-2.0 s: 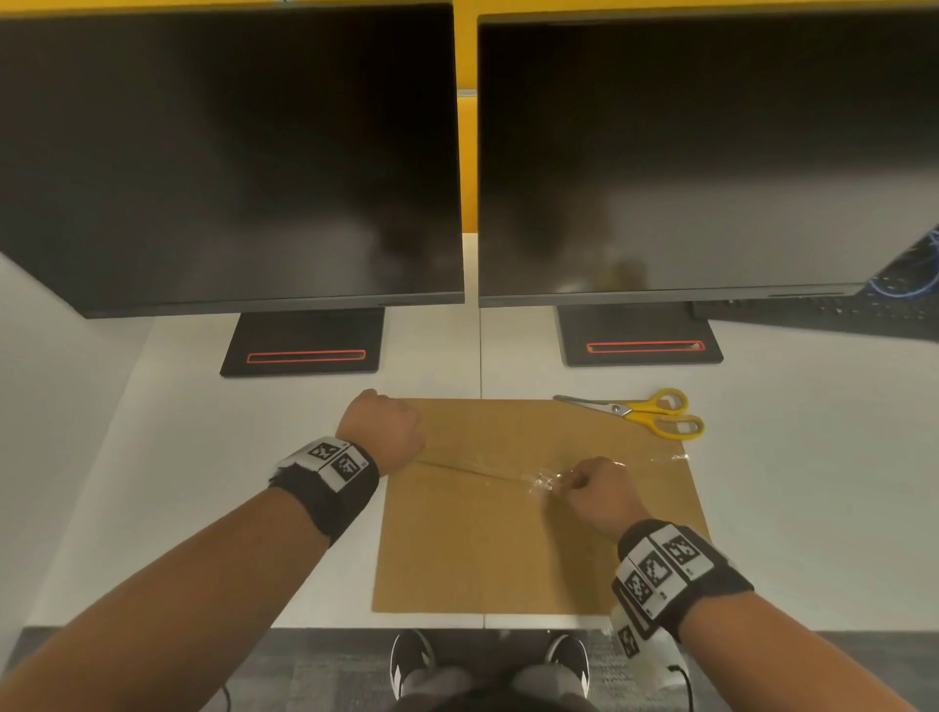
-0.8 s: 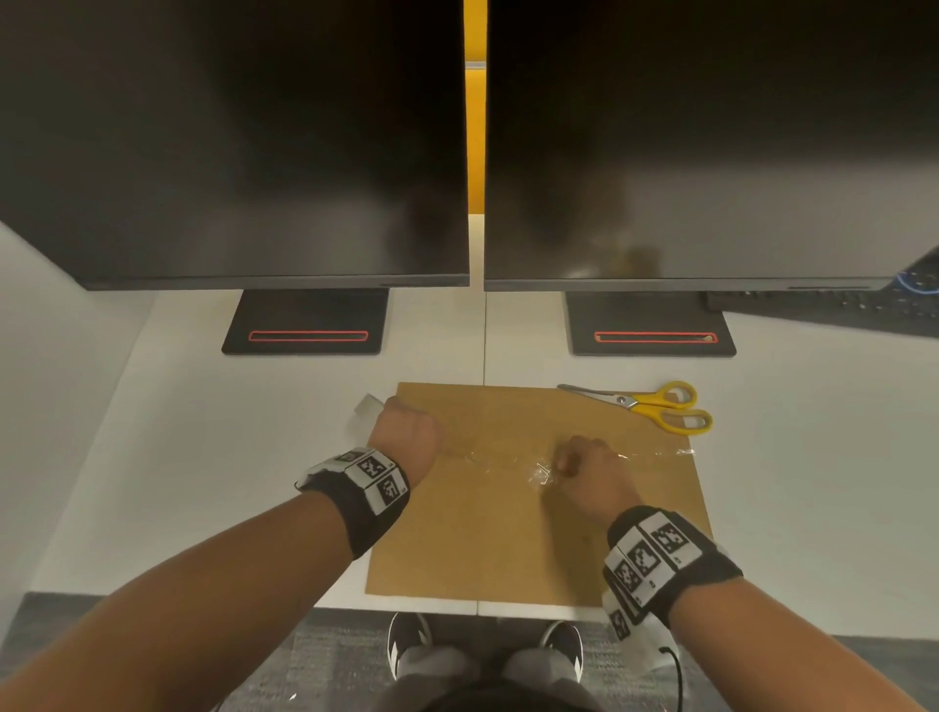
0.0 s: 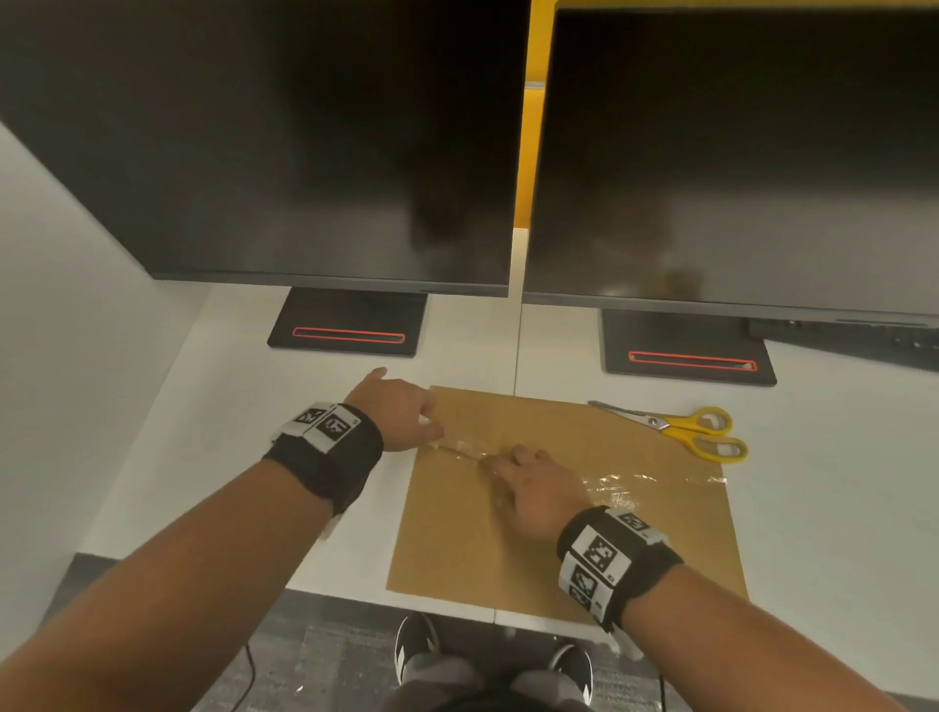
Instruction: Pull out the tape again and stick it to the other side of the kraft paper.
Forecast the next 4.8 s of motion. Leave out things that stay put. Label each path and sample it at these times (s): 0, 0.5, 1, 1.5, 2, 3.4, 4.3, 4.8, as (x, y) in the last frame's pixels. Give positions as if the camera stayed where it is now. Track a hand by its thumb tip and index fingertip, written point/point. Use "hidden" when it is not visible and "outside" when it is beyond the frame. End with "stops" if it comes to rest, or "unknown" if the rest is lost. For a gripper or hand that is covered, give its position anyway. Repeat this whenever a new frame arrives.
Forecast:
clear tape roll: (406, 422) (409, 424) (410, 417) (391, 413) hidden (385, 414) (376, 419) (376, 419)
left hand: (445, 422)/(422, 424) (440, 429)/(421, 422) (434, 419)/(413, 415) (424, 414)/(397, 417) (421, 413)/(396, 418) (385, 443)/(383, 436) (425, 457)/(434, 422) (562, 495)/(572, 444)
right hand: (501, 491)/(485, 456) (467, 498)/(450, 445) (462, 493)/(448, 442) (458, 491)/(432, 433) (456, 492)/(428, 432) (461, 493)/(419, 430) (469, 488)/(441, 426) (668, 442)/(649, 410)

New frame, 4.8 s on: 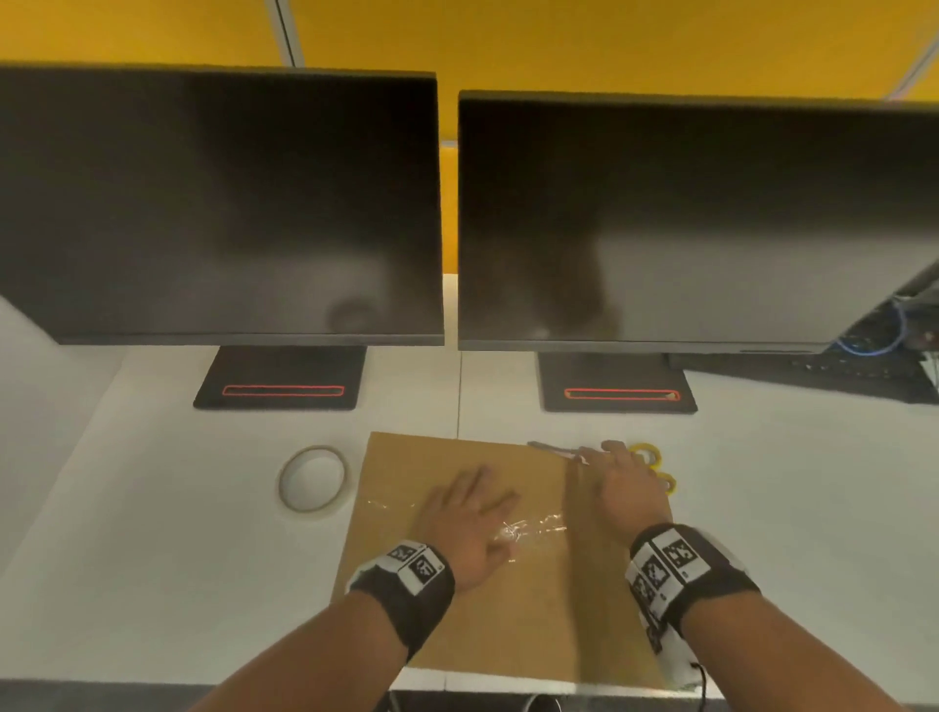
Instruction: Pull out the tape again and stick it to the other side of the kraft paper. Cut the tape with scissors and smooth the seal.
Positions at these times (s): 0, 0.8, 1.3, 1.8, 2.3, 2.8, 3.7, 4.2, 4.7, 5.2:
clear tape roll: (314, 480) (314, 480) (314, 480) (314, 480) (309, 475) (311, 481) (310, 481) (306, 481) (299, 479) (329, 448)
yellow-handled scissors: (605, 458) (613, 472) (526, 474) (427, 504) (421, 511) (412, 500) (408, 500) (409, 504) (410, 506) (451, 486)
brown kraft paper: (506, 552) (506, 552) (506, 552) (506, 552) (506, 552) (506, 552) (506, 552) (506, 552) (506, 552) (523, 537)
left hand: (509, 540)/(517, 487) (521, 538)/(521, 485) (465, 506)/(470, 465) (334, 508)/(329, 473) (325, 503)/(327, 487) (329, 521)/(332, 497) (346, 531)/(337, 498) (348, 533)/(332, 494) (336, 511)/(319, 482) (357, 470)/(357, 453)
right hand: (606, 476)/(587, 445) (612, 487)/(615, 459) (531, 497)/(529, 468) (456, 522)/(424, 490) (442, 529)/(410, 494) (438, 503)/(402, 481) (441, 497)/(399, 483) (438, 503)/(399, 487) (438, 513)/(403, 491) (460, 504)/(459, 487)

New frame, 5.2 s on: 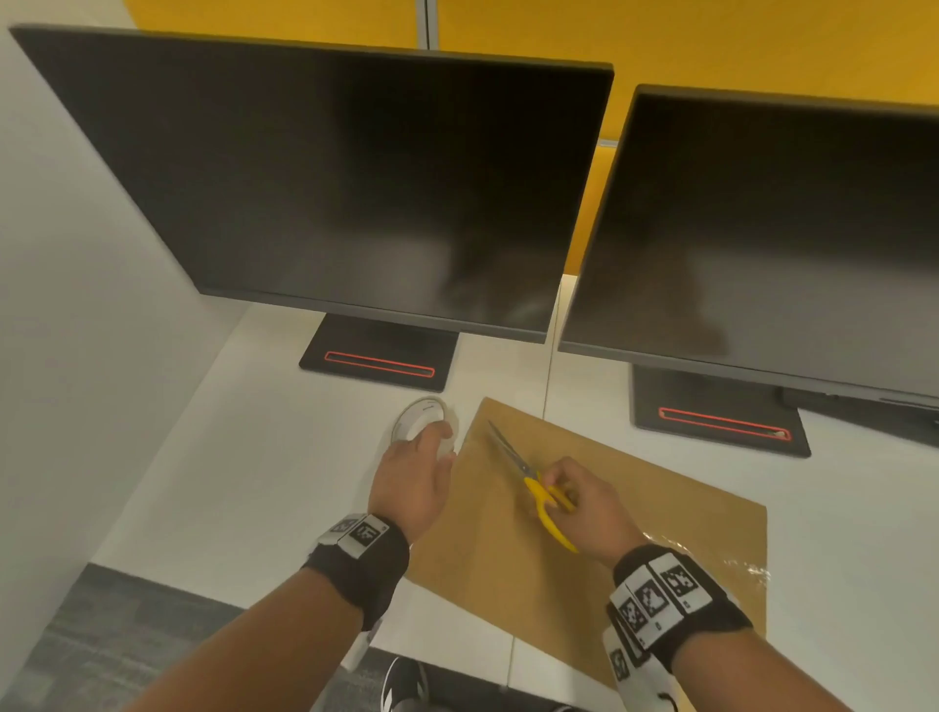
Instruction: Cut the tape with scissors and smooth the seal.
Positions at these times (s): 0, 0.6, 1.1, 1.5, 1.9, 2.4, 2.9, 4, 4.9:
clear tape roll: (424, 427) (487, 450) (600, 477) (685, 519) (784, 558) (825, 608) (825, 626) (837, 632) (837, 632)
yellow-handled scissors: (536, 486) (562, 501) (573, 508) (573, 508) (573, 508) (573, 508) (573, 508) (571, 504) (475, 478)
left hand: (447, 453)/(448, 436) (502, 500)/(519, 503) (581, 546)/(602, 545) (656, 597)/(677, 572) (637, 610)/(635, 526) (716, 594)/(722, 524) (734, 617)/(724, 535) (608, 549)/(546, 481) (489, 481)/(474, 469)
right hand: (541, 506)/(543, 489) (579, 517)/(560, 476) (643, 463)/(624, 476) (720, 524)/(723, 520) (827, 565)/(828, 565) (877, 622)/(867, 618) (875, 648)/(868, 639) (610, 546)/(600, 505) (495, 526)/(499, 511)

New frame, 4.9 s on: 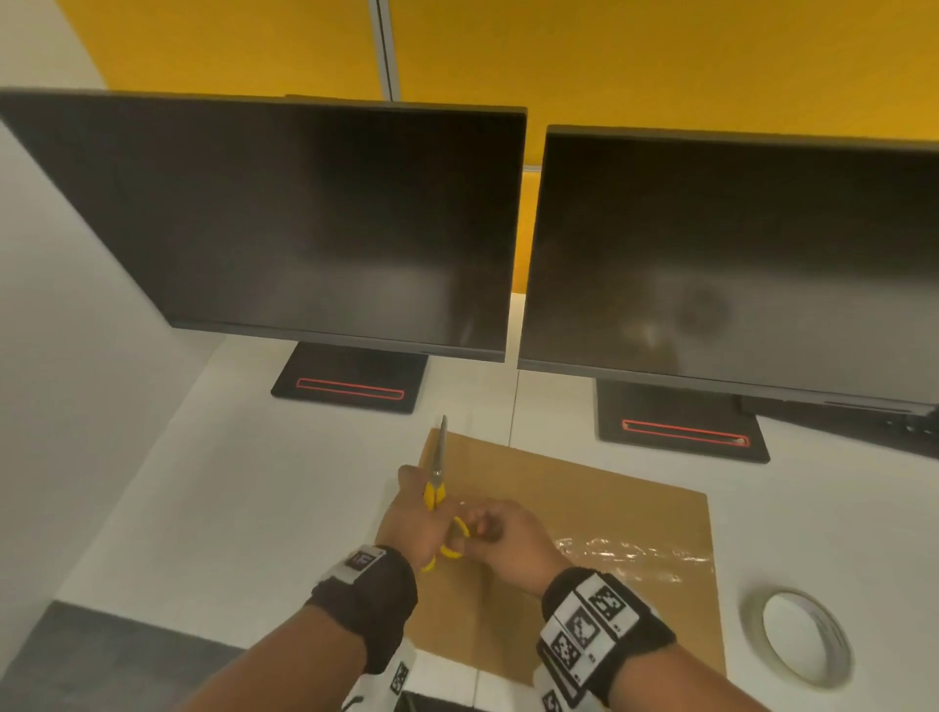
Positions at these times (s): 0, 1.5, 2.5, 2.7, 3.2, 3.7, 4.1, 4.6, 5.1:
yellow-handled scissors: (437, 496) (350, 508) stops
left hand: (452, 499)/(437, 487) (521, 578)/(532, 522) (492, 590)/(454, 496) (486, 591)/(453, 496) (499, 588)/(484, 492) (560, 600)/(540, 521) (560, 600)/(538, 519) (560, 598)/(538, 517) (550, 557)/(542, 522)
right hand: (457, 543)/(461, 529) (541, 571)/(533, 519) (546, 587)/(538, 528) (545, 587)/(539, 527) (547, 585)/(540, 524) (586, 604)/(588, 538) (605, 610)/(653, 532) (598, 611)/(679, 523) (636, 568)/(659, 532)

